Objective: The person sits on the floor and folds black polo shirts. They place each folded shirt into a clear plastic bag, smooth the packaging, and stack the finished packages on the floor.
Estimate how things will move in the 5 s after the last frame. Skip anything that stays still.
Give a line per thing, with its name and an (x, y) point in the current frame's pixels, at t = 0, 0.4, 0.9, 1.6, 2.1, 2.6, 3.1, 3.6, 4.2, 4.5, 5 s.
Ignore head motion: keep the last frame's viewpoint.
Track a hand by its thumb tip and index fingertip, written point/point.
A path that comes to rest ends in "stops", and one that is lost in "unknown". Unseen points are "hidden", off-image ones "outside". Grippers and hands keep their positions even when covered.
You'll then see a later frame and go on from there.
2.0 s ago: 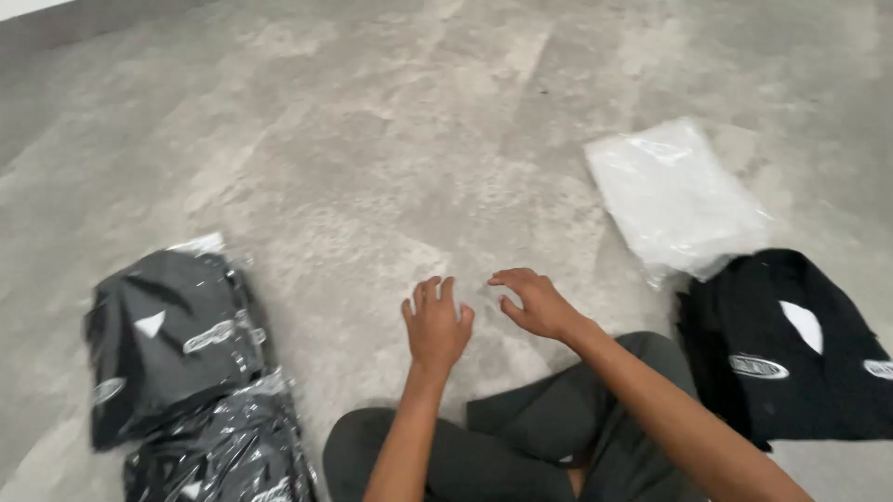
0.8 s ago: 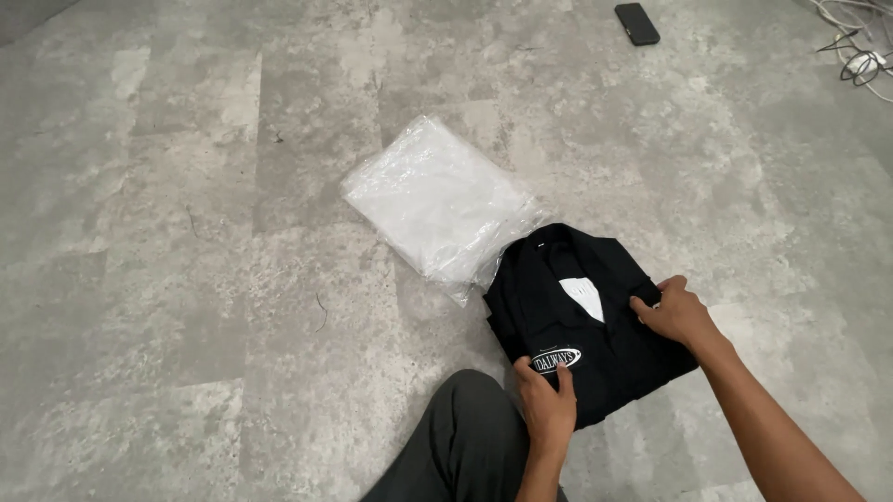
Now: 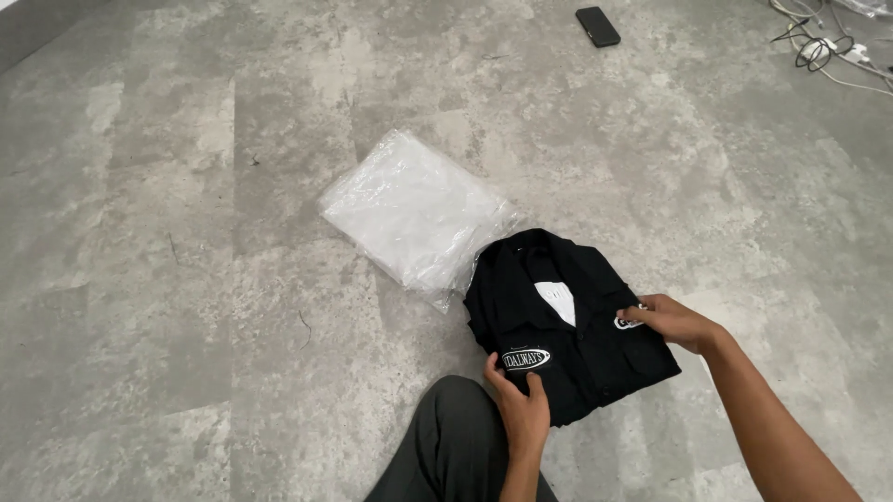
folded black polo shirt: (572, 329) (571, 331) (579, 346) (581, 354) (380, 369) (198, 454) (210, 449) (225, 444) stops
left hand: (527, 374)/(495, 352) (517, 350)/(475, 335) (523, 356)/(492, 330) (522, 360)/(497, 324) (333, 379)/(296, 346) (175, 482)/(127, 458) (191, 479)/(140, 459) (233, 444)/(192, 427) (239, 440)/(204, 424) (313, 371)/(296, 346) (427, 297)/(413, 268)
right hand: (615, 312)/(614, 324) (602, 286)/(599, 302) (611, 298)/(601, 314) (612, 318)/(605, 299) (405, 308)/(394, 252) (217, 398)/(198, 350) (228, 411)/(206, 372) (232, 440)/(208, 409) (229, 441)/(211, 408) (324, 359)/(305, 330) (422, 263)/(415, 229)

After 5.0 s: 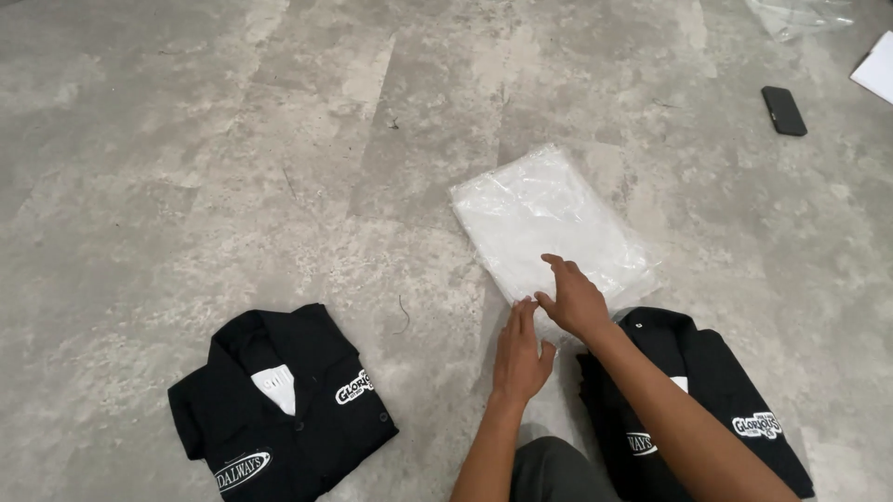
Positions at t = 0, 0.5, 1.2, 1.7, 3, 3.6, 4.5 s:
clear plastic bag: hidden (546, 242) (403, 386) (301, 452) (210, 491) (242, 450) (259, 441)
left hand: (546, 341)/(539, 304) (534, 343)/(526, 315) (279, 357)/(307, 338) (194, 446)/(209, 419) (224, 471)/(221, 442) outside outside
right hand: (540, 299)/(544, 259) (502, 306)/(506, 277) outside/(351, 458) (323, 496)/(348, 447) (274, 497)/(292, 441) (285, 452)/(309, 420) outside

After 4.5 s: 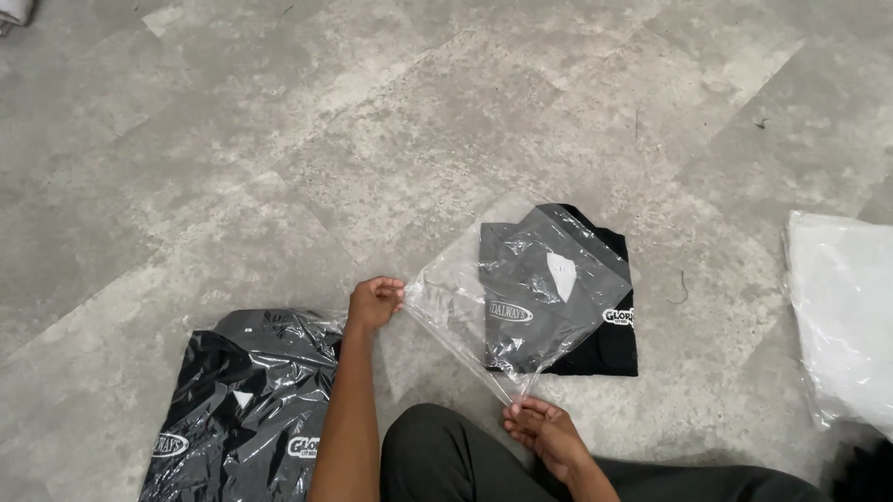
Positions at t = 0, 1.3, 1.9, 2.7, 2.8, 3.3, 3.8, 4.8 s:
folded black polo shirt: (560, 294) (560, 294) (560, 294) (594, 294) (621, 271) (649, 290) (636, 306) (646, 311)
clear plastic bag: (513, 300) (485, 288) (455, 268) (453, 274) (447, 276) (440, 275) (456, 273) (457, 276)
left hand: (404, 292)/(404, 286) (555, 320)/(566, 293) (504, 312)/(509, 289) (473, 294)/(465, 265) (467, 298)/(459, 274) (466, 295)/(454, 273) (482, 285)/(477, 263) (590, 292)/(572, 291)
right hand: (511, 408)/(513, 401) (492, 401)/(488, 408) (609, 338)/(604, 336) (629, 280)/(642, 268) (656, 257)/(668, 251) (694, 321)/(696, 308) (730, 340)/(716, 341) (683, 337)/(717, 335)

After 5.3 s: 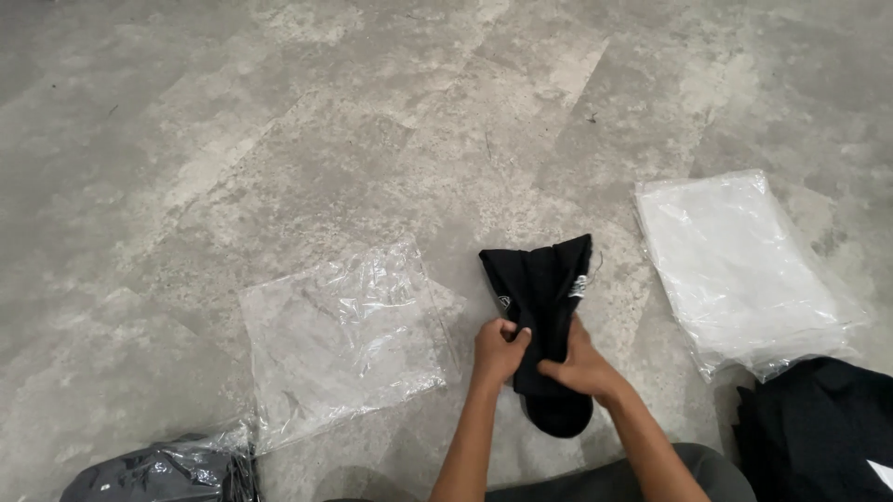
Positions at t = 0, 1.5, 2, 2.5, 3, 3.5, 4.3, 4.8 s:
folded black polo shirt: (544, 326) (527, 357) (538, 368) (509, 376) (511, 378) (509, 376) (470, 369) (430, 318)
clear plastic bag: (346, 340) (370, 313) (376, 299) (371, 304) (363, 312) (356, 310) (369, 296) (370, 285)
left hand: (527, 330)/(515, 329) (424, 371)/(411, 362) (426, 346)/(423, 345) (419, 334)/(420, 329) (423, 332)/(423, 323) (421, 333)/(423, 322) (446, 340)/(437, 310) (453, 338)/(463, 314)
right hand: (526, 362)/(562, 306) (533, 397)/(551, 336) (535, 395)/(557, 326) (529, 412)/(519, 344) (537, 415)/(495, 366) (542, 393)/(488, 357) (487, 401)/(472, 349) (448, 346)/(450, 309)

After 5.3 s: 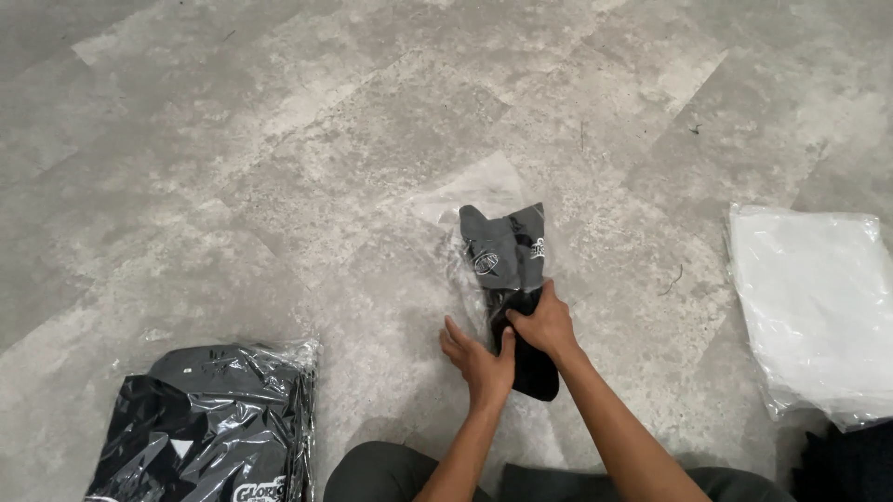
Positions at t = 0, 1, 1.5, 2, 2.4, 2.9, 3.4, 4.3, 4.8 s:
folded black polo shirt: (513, 296) (549, 296) (518, 292) (490, 253) (504, 259) (504, 271) (502, 260) (524, 282) (525, 282)
clear plastic bag: (486, 245) (515, 254) (516, 268) (487, 250) (506, 258) (503, 271) (502, 264) (523, 285) (525, 285)
left hand: (511, 331)/(448, 319) (483, 332)/(473, 313) (469, 323)/(477, 322) (482, 331)/(468, 317) (487, 334)/(472, 319) (477, 338)/(437, 324) (456, 350)/(437, 319) (480, 358)/(470, 315) (493, 366)/(497, 328)
right hand: (511, 312)/(537, 289) (543, 308)/(560, 295) (524, 310)/(534, 294) (492, 272)/(513, 243) (490, 277)/(542, 245) (485, 294)/(502, 258) (458, 301)/(480, 244) (503, 370)/(510, 328) (500, 364)/(511, 326)

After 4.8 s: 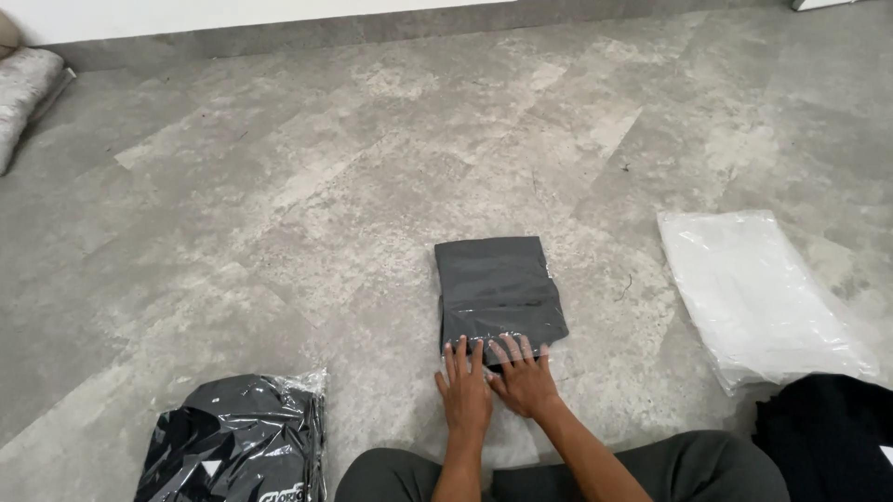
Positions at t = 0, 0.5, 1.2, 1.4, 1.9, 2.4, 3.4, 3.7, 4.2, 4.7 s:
left hand: (481, 378)/(480, 343) (478, 361)/(478, 331) (460, 370)/(443, 333) (447, 381)/(427, 347) (455, 389)/(455, 339) (461, 383)/(458, 352) (453, 387)/(454, 351) (474, 370)/(463, 341) (467, 384)/(479, 370) (465, 392)/(476, 371)
right hand: (487, 376)/(494, 343) (483, 348)/(484, 315) (476, 333)/(474, 299) (477, 335)/(473, 300) (484, 336)/(465, 304) (471, 346)/(458, 319) (490, 339)/(489, 308) (538, 367)/(532, 349) (558, 342)/(559, 349) (556, 360)/(556, 355)

